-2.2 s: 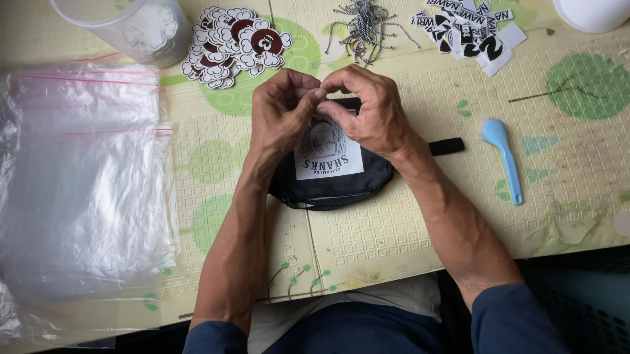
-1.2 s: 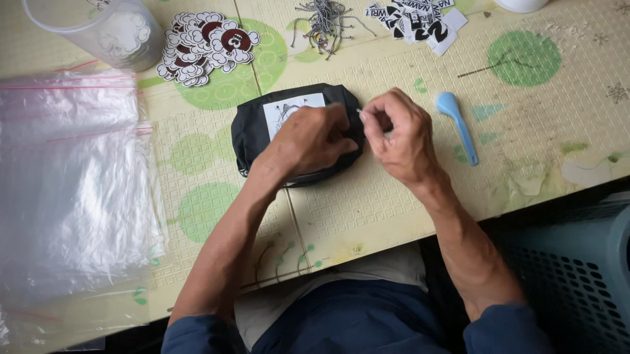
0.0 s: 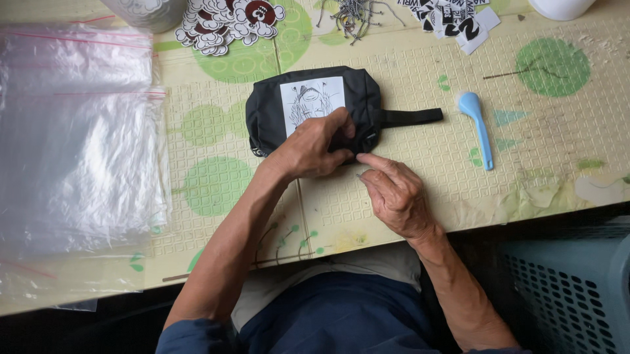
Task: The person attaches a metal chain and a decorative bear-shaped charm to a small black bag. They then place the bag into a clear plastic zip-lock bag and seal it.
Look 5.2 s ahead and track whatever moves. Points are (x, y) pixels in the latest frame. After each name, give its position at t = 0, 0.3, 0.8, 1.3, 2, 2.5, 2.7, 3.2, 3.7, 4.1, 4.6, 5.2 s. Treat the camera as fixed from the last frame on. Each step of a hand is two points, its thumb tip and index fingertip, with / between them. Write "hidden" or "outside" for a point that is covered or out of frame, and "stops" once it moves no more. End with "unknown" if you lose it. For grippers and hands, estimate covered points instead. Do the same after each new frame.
metal ball chain: (358, 176) (366, 172) (359, 168) (364, 166) (364, 168) (361, 151) (361, 150) (359, 164) (389, 147) (372, 143) (358, 138) hidden
left hand: (349, 155)/(350, 138) (348, 159)/(349, 150) (342, 145)/(343, 142) (346, 140)/(351, 146) (350, 154)/(352, 151) (351, 143)/(351, 147) (351, 157)/(352, 150) (348, 153)/(347, 149) (345, 160)/(353, 156) (342, 163)/(350, 158) (355, 158)/(346, 150) (356, 158)/(357, 153)
right hand: (363, 176)/(364, 182) (370, 172)/(372, 178) (363, 168)/(364, 173) (365, 165)/(368, 171) (367, 165)/(368, 171) (366, 152)/(366, 157) (366, 149)/(365, 154) (364, 163)/(365, 167) (395, 149)/(393, 153) (375, 141)/(377, 148) (359, 137)/(366, 143) (366, 135)/(368, 143)

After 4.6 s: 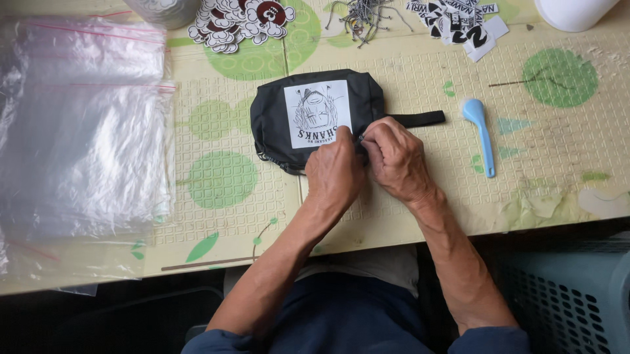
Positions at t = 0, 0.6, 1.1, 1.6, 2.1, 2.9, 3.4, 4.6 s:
metal ball chain: (361, 139) hidden hidden (364, 140) (367, 139) (357, 157) stops
left hand: (358, 158)/(349, 151) (358, 159)/(359, 154) (358, 161)/(363, 143) (357, 157)/(353, 133) (350, 155)/(341, 133) (348, 154)/(344, 142) (348, 152)/(347, 142) (349, 157)/(349, 143)
right hand: (362, 138)/(369, 144) (369, 136)/(371, 145) (369, 141)/(373, 143) (369, 136)/(372, 143) (370, 139)/(373, 144) (362, 160)/(364, 163) (364, 160)/(366, 164) (362, 159)/(359, 161)

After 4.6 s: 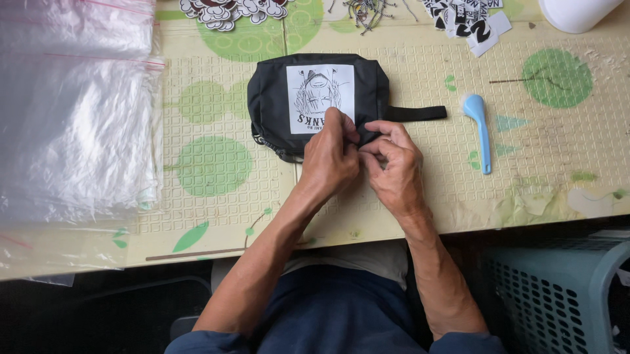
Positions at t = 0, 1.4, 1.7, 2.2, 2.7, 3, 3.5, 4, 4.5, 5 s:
metal ball chain: (358, 149) (363, 149) (367, 149) (371, 148) (365, 149) (356, 143) (370, 143) stops
left hand: (350, 147)/(352, 132) (346, 141)/(341, 130) (345, 142)/(340, 131) (354, 144)/(343, 131) (348, 135)/(343, 132) (350, 133)/(344, 132) (343, 128)/(346, 126) (315, 72)/(302, 70) outside outside
right hand: (364, 150)/(360, 152) (358, 149)/(358, 142) (356, 145)/(353, 146) (362, 145)/(357, 144) (357, 145)/(357, 145) (358, 145)/(356, 146) (356, 134)/(356, 136) stops

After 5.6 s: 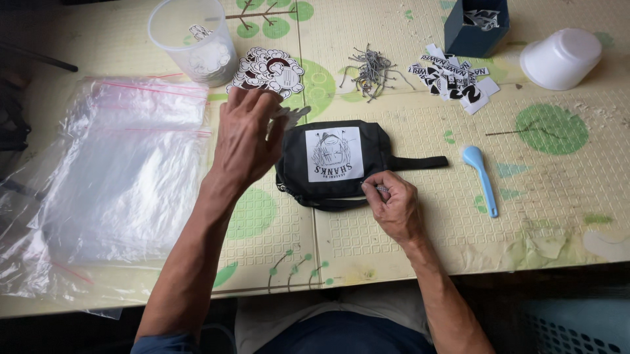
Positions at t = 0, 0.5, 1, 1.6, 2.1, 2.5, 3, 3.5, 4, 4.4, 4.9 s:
metal ball chain: (381, 191) (388, 188) (387, 188) (387, 189) (389, 190) (380, 175) (375, 181) (374, 187) (372, 181) stops
brown and white bear charm: (289, 115) (352, 172) (358, 181) (366, 189) (365, 193) (370, 193) (365, 207) (360, 200) (363, 178) (366, 170) (365, 169)
left hand: (281, 118)/(280, 112) (350, 182)/(347, 175) (359, 184)/(356, 183) (361, 184)/(364, 179) (363, 181)/(364, 174) (364, 181)/(368, 170) (364, 184)/(369, 176) (379, 221)/(356, 177) (335, 178)/(363, 175) (367, 190)/(373, 167) (368, 184)/(368, 169)
right hand: (366, 186)/(365, 187) (371, 183)/(371, 185) (372, 183)/(373, 183) (376, 185)/(372, 184) (377, 185)/(372, 186) (387, 173)/(378, 180) (378, 185)/(373, 185) (374, 185)/(371, 185) (378, 184)/(374, 187) (373, 189)/(373, 185) (374, 189)/(372, 182)

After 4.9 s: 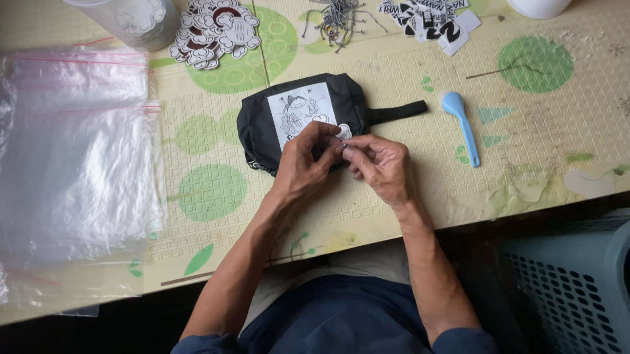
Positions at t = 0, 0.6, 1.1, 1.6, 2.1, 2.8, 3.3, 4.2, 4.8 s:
left hand: (340, 149)/(339, 132) (336, 147)/(336, 132) (337, 151)/(343, 137) (341, 151)/(345, 137) (338, 150)/(344, 132) (343, 151)/(346, 143) (338, 150)/(339, 138) (344, 153)/(343, 147) (341, 144)/(338, 141)
right hand: (347, 153)/(345, 146) (346, 154)/(345, 140) (349, 151)/(348, 148) (349, 146)/(349, 143) (353, 146)/(351, 142) (351, 148)/(362, 144) (351, 147)/(357, 144) (353, 147)/(356, 144) (349, 146)/(347, 145)

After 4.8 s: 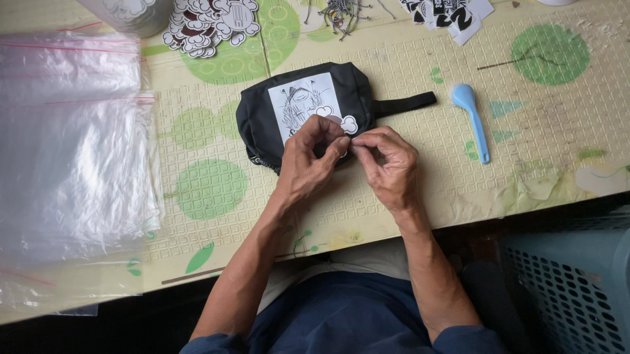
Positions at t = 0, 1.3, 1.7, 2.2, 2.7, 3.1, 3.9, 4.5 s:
left hand: (347, 139)/(343, 137) (352, 156)/(337, 124) (341, 138)/(336, 126) (340, 136)/(335, 122) (341, 136)/(333, 122) (338, 141)/(328, 119) (336, 147)/(330, 130) (344, 143)/(329, 119)
right hand: (355, 141)/(353, 141) (361, 137)/(362, 139) (363, 136)/(365, 138) (354, 142)/(357, 142) (341, 145)/(342, 149) (343, 144)/(344, 146) (348, 141)/(346, 144) (349, 141)/(350, 146)

